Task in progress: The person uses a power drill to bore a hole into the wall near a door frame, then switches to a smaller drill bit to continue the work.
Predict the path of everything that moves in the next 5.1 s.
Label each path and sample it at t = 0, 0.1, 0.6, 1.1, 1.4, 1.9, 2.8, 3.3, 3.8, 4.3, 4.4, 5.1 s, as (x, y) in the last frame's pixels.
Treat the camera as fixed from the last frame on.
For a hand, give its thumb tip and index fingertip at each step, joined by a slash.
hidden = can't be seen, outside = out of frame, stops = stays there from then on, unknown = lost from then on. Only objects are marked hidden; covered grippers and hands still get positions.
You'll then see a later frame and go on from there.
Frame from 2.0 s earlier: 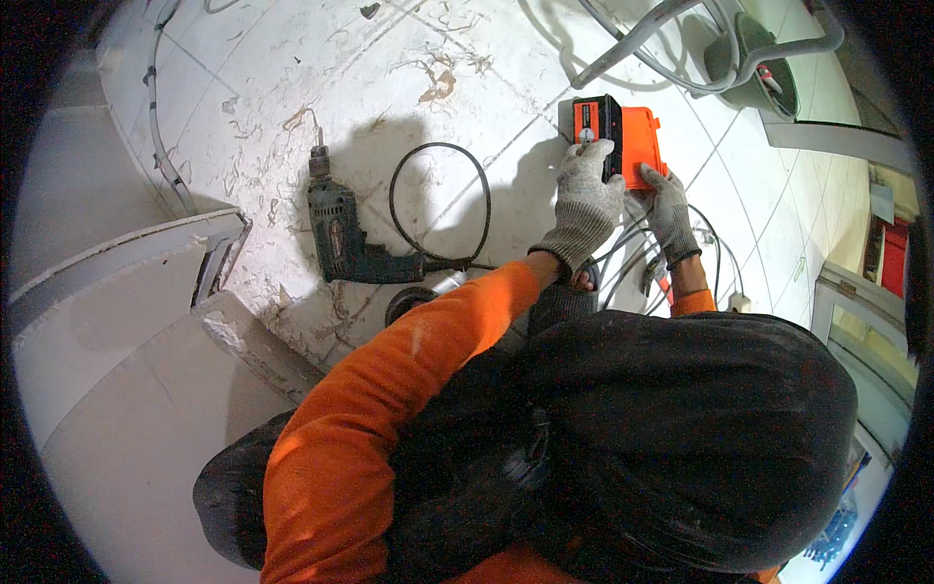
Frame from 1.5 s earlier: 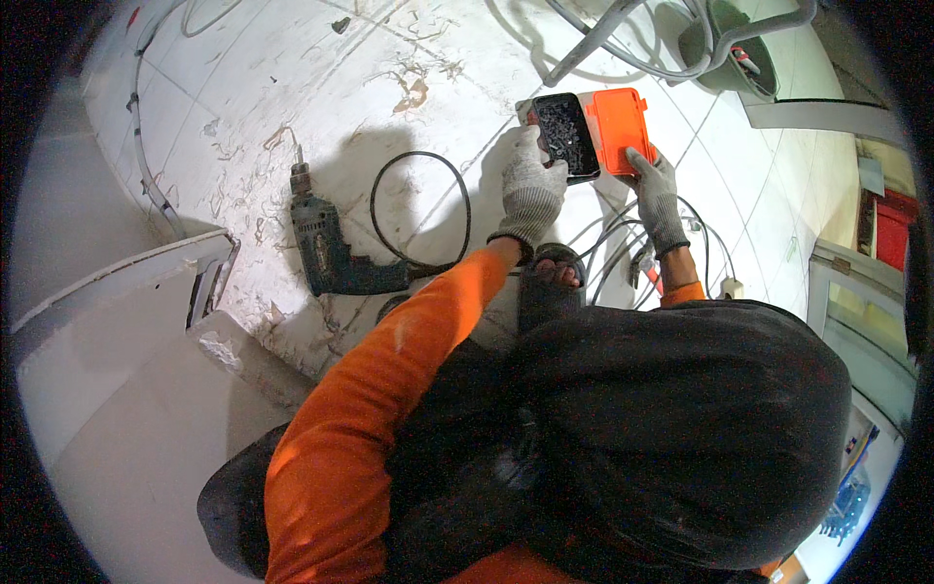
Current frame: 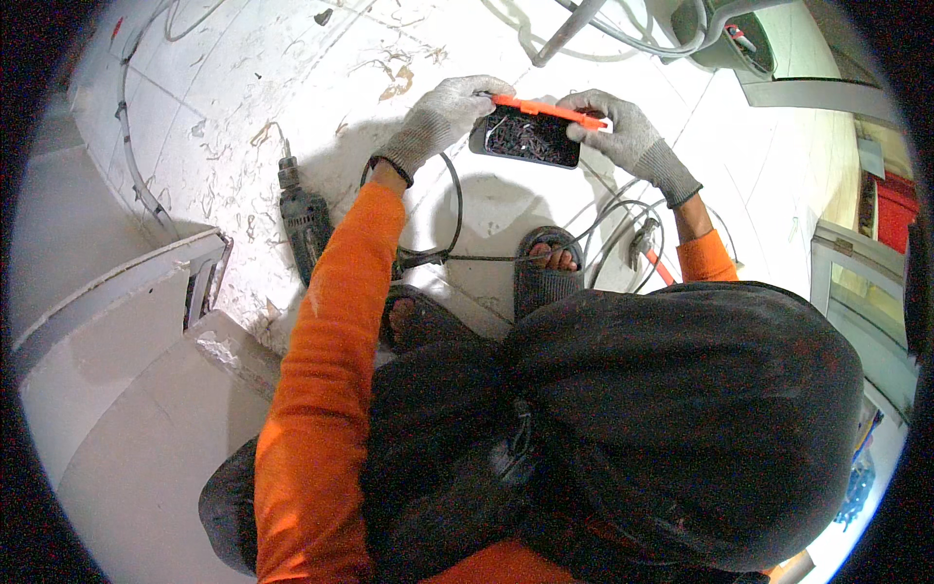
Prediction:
black plastic screw box: (530, 139) (524, 150) (535, 165) (534, 166) (535, 169) (539, 172) (541, 143) (544, 154) (562, 146) (585, 131) stops
orange plastic box lid: (547, 111) (539, 129) (534, 138) (534, 141) (535, 142) (534, 146) (548, 121) (612, 125) (619, 120) stops
left hand: (488, 102)/(502, 91) (487, 107)/(503, 101) (503, 164)/(513, 103) (505, 159)/(520, 102) (502, 157)/(519, 105) (505, 161)/(523, 103) (513, 131)/(504, 88) (514, 124)/(512, 105) (497, 39)/(499, 29) outside (305, 39)/(322, 18) (345, 94)/(349, 58)
right hand: (572, 135)/(568, 109) (565, 168)/(558, 121) (550, 177)/(557, 108) (541, 174)/(556, 109) (543, 170)/(558, 111) (544, 174)/(559, 110) (572, 141)/(572, 115) (640, 125)/(644, 118) (575, 148)/(569, 133) (609, 126)/(604, 115) (608, 126)/(611, 116) (402, 27)/(411, 23)

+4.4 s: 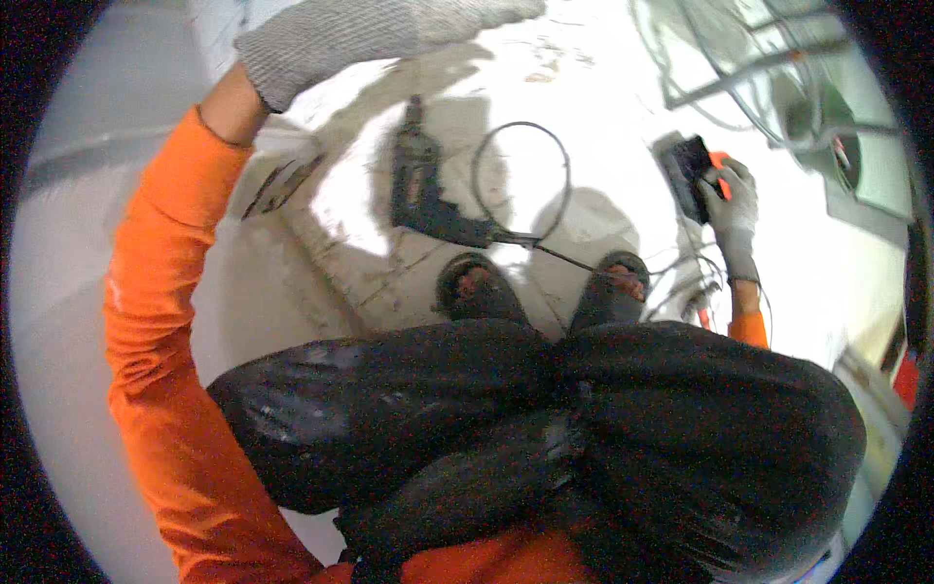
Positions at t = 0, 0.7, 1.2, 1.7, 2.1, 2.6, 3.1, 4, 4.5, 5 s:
teal corded power drill: (417, 182) (417, 182) (417, 182) (404, 197) (419, 182) (401, 181) (387, 228) (390, 231) (386, 235) (381, 240)
left hand: (538, 0)/outside (539, 62)/(544, 34) (425, 78)/(428, 67) (386, 133)/(390, 132) (395, 144)/(403, 142) (346, 140)/(356, 137) (320, 155)/(326, 151) (325, 160)/(333, 158) (320, 161)/(329, 156) (325, 169)/(335, 166)
right hand: (708, 185)/(714, 178) (606, 33)/(610, 32) (440, 66)/(447, 69) (424, 191)/(447, 140) (435, 229)/(448, 160) (445, 230)/(440, 155) (450, 263)/(404, 211) (449, 267)/(399, 212) (448, 266)/(397, 218) (439, 267)/(391, 225)

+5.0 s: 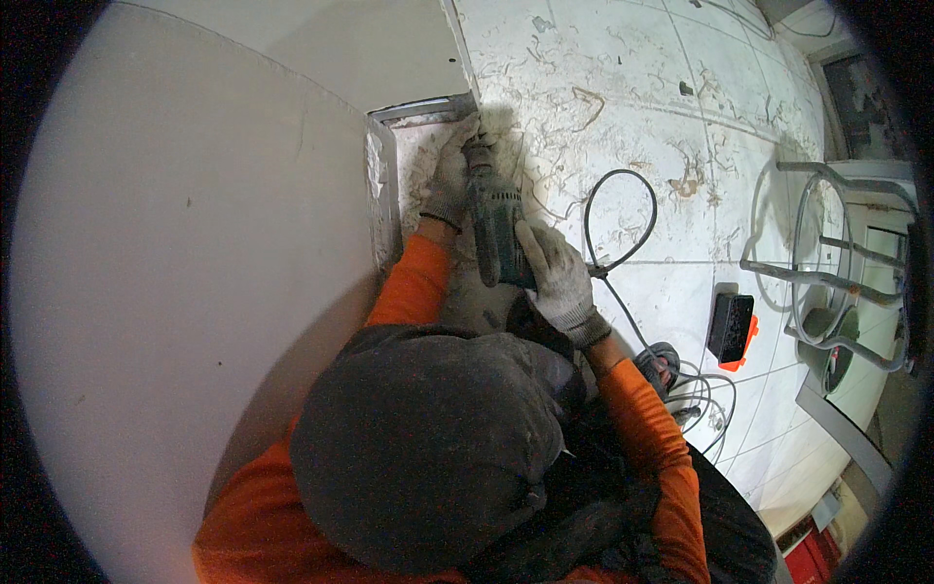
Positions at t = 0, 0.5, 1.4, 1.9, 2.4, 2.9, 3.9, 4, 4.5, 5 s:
teal corded power drill: (498, 226) (500, 227) (498, 227) (491, 220) (462, 221) (478, 222) stops
left hand: (474, 127)/(484, 131) (467, 121)/(479, 116) (464, 125)/(477, 124) (457, 118)/(468, 121) (441, 120)/(463, 125) (473, 145)/(495, 155) (460, 138)/(482, 156) (459, 139)/(480, 156) (457, 140)/(470, 144) (455, 139)/(476, 151)
right hand: (526, 281)/(522, 222) (530, 285)/(525, 224) (532, 283)/(521, 223) (527, 261)/(509, 215) (488, 261)/(490, 211) (503, 256)/(501, 212) (503, 262)/(507, 213) (501, 263)/(506, 213) (494, 266)/(504, 214) (491, 267)/(506, 212)

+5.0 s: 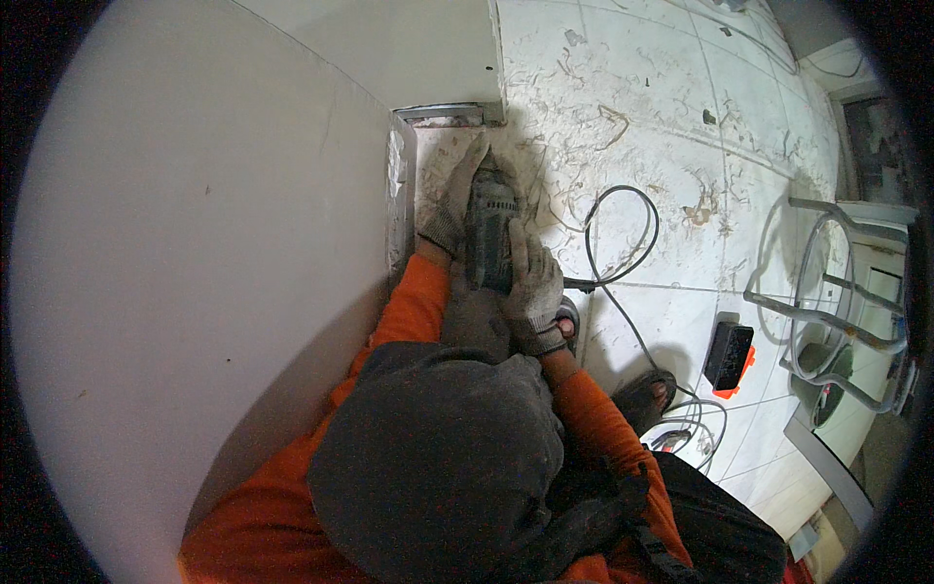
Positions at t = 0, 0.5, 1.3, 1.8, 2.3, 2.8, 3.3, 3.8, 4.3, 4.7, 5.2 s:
teal corded power drill: (492, 232) (489, 233) (491, 231) (493, 228) (493, 217) (493, 215) (539, 237) (546, 237) (567, 251) (583, 265) (607, 292)
left hand: (475, 145)/(495, 158) (484, 143)/(504, 167) (484, 139)/(503, 165) (483, 137)/(502, 165) (469, 127)/(487, 146) (468, 128)/(497, 148) (519, 146)/(549, 173) (547, 140)/(560, 177) (580, 148)/(597, 191) (610, 161)/(623, 211) (662, 218)/(652, 256)
right hand: (498, 276)/(519, 223) (495, 273)/(518, 223) (513, 268)/(517, 221) (512, 263)/(517, 218) (499, 258)/(522, 207) (523, 248)/(522, 204) (612, 270)/(621, 246) (736, 348)/(740, 347) (740, 344)/(741, 342) (759, 322)/(765, 317) (717, 234)/(720, 238)

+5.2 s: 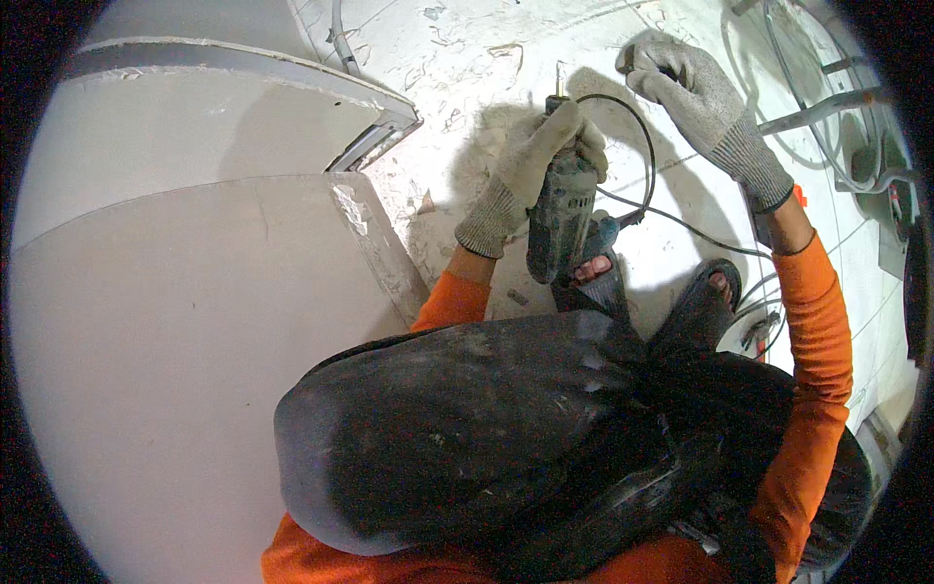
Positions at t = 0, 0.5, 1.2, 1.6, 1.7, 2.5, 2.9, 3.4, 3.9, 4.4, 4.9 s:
teal corded power drill: (563, 213) (561, 211) (565, 219) (564, 218) (562, 217) (562, 212) (550, 184) (521, 170) (469, 122) (489, 116) (496, 128)
left hand: (563, 106)/(592, 149) (556, 105)/(592, 148) (556, 94)/(603, 146) (549, 96)/(599, 140) (549, 94)/(596, 139) (544, 91)/(593, 141) (481, 90)/(535, 113) (420, 129)/(473, 120) (422, 129)/(448, 108) (449, 152)/(463, 144) (403, 178)/(421, 189)
right hand: (633, 80)/(649, 82) (599, 96)/(638, 101) (573, 76)/(575, 90) (571, 80)/(571, 90) (568, 79)/(569, 89) (559, 70)/(547, 49) (573, 193)/(561, 147) (562, 227)/(548, 142) (492, 120)/(488, 122) (511, 93)/(512, 119) (514, 120)/(497, 126)

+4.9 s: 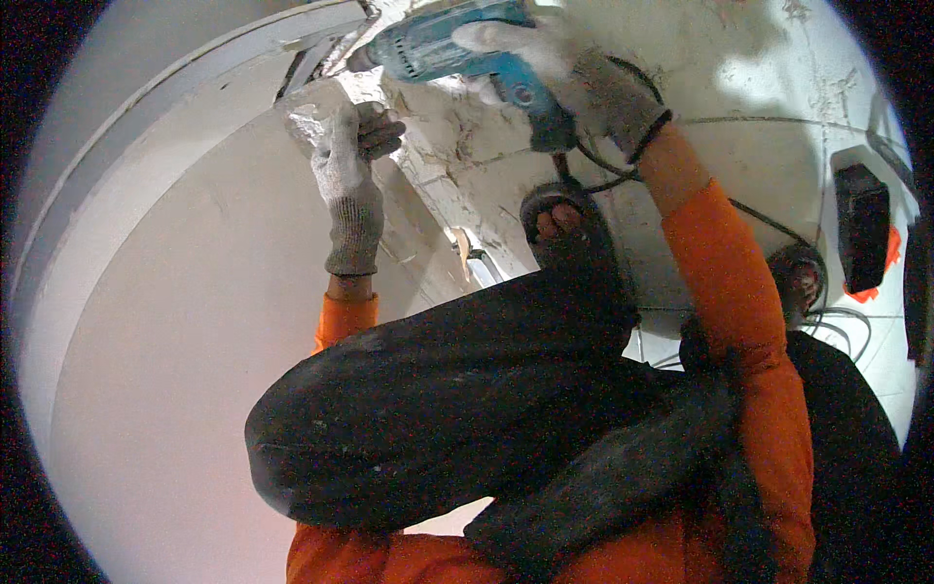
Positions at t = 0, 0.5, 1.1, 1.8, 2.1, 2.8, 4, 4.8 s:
teal corded power drill: (445, 41) (375, 63) (355, 48) (345, 55) (357, 53) (347, 43) hidden hidden
left hand: (342, 111)/(375, 107) (330, 102)/(359, 77) (295, 99)/(328, 71) (290, 110)/(314, 88) (293, 112)/(317, 90) (105, 220)/(43, 215) unknown
right hand: (466, 34)/(456, 28) (425, 33)/(420, 28) (391, 33)/(385, 59) (343, 65)/(354, 68) (344, 74)/(355, 67) (342, 83)/(356, 58) unknown

